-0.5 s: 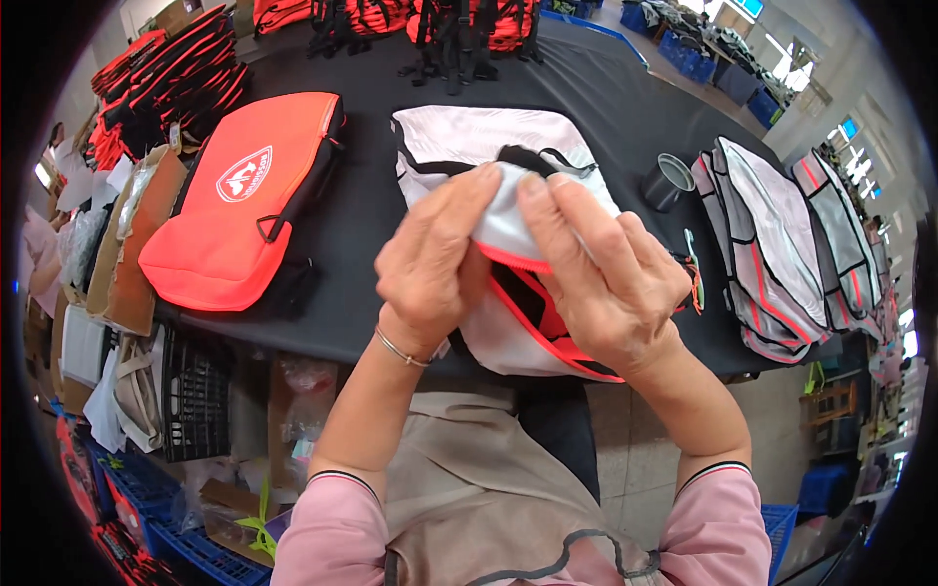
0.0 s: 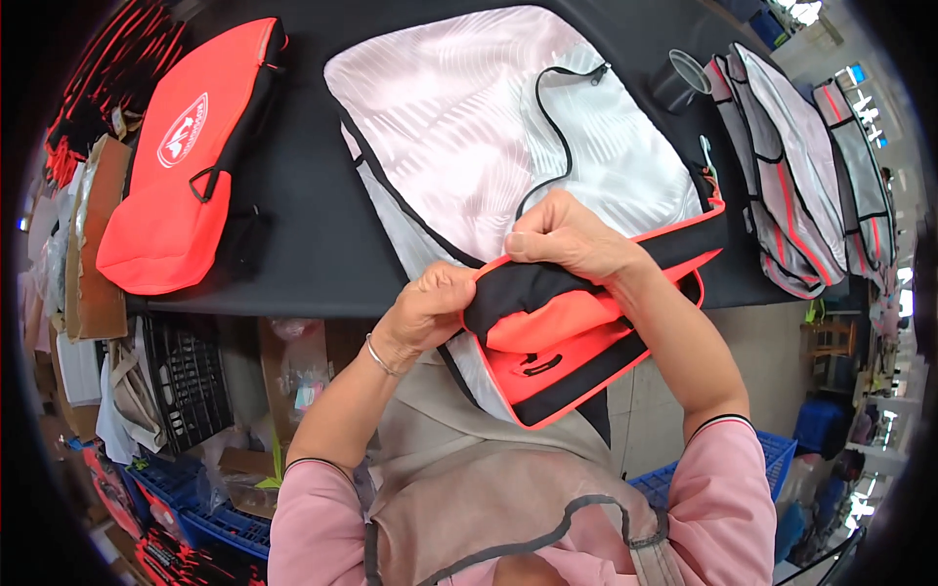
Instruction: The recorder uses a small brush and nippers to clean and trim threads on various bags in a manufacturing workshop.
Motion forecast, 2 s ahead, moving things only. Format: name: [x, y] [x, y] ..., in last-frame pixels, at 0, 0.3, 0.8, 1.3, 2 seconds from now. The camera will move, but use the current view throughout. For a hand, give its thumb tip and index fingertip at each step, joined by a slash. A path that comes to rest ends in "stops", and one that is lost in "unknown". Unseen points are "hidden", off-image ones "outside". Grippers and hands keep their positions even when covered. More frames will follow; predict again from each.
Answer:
white and pink patterned bag with red lining: [513, 202] [511, 218] [498, 227] [520, 215] [533, 199]
left hand: [461, 269]/[507, 276] [497, 318]/[516, 269] [394, 273]/[427, 256] [544, 308]/[551, 236] [469, 187]/[453, 169]
right hand: [503, 254]/[533, 273] [507, 206]/[517, 212] [486, 217]/[502, 201] [535, 185]/[506, 180] [612, 136]/[641, 149]

